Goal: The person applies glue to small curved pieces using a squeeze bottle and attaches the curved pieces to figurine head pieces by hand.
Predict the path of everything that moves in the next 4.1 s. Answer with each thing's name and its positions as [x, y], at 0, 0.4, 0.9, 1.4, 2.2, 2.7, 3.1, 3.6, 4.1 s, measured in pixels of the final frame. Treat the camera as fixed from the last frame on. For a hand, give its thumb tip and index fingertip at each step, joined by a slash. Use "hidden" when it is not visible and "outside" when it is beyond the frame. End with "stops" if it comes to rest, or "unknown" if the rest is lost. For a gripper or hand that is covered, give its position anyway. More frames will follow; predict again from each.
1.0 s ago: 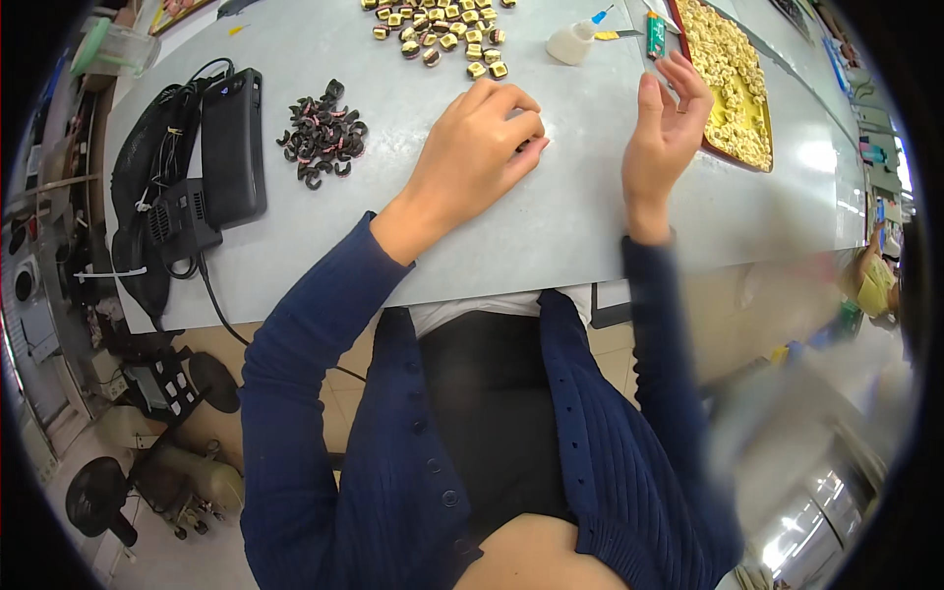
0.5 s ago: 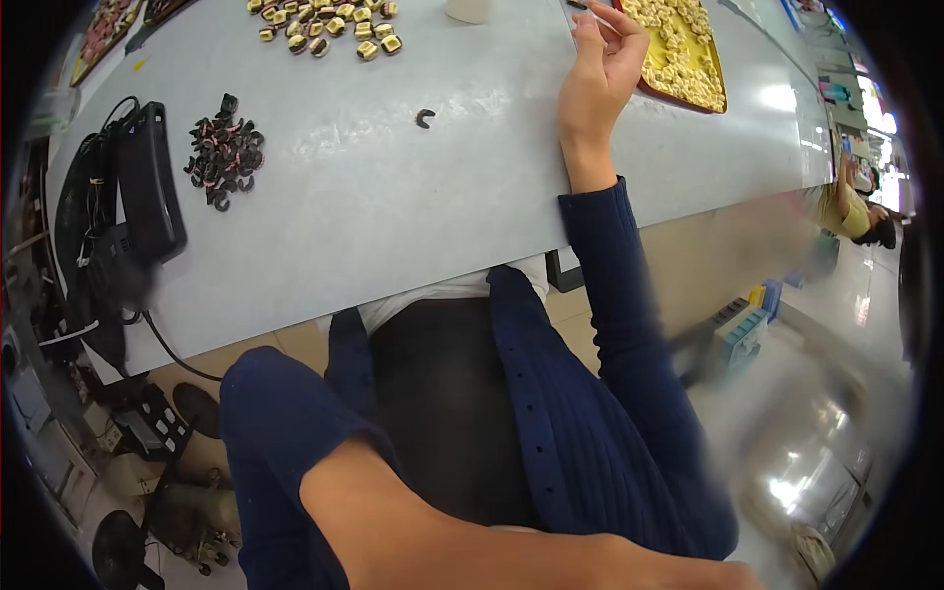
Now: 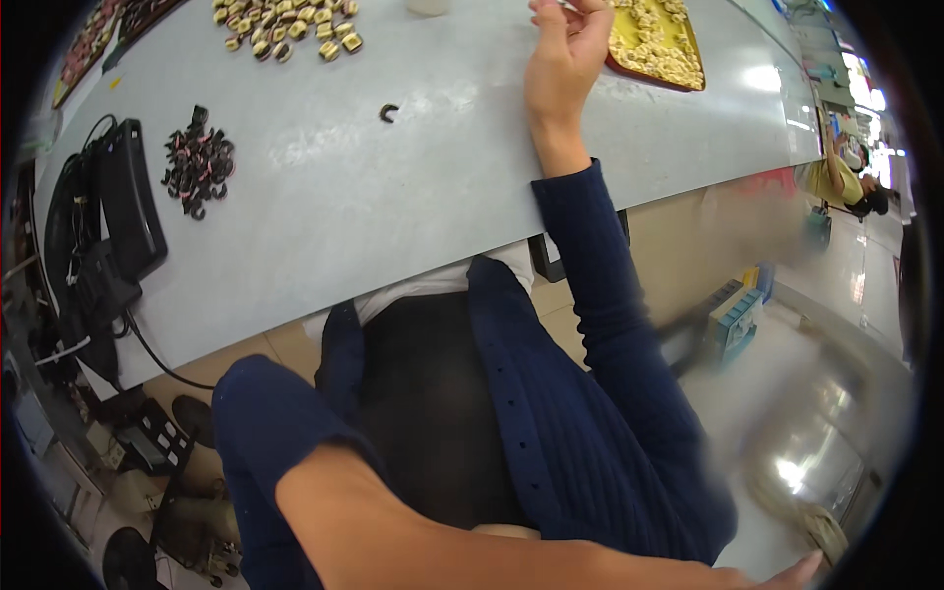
left hand: outside outside outside/[694, 587] outside outside [443, 304]/[428, 303] [307, 213]/[276, 235] [196, 397]/[243, 321] [174, 362]/[239, 314]
right hand: outside outside outside [537, 3]/outside [522, 8]/outside [520, 9]/outside [531, 7]/outside stops

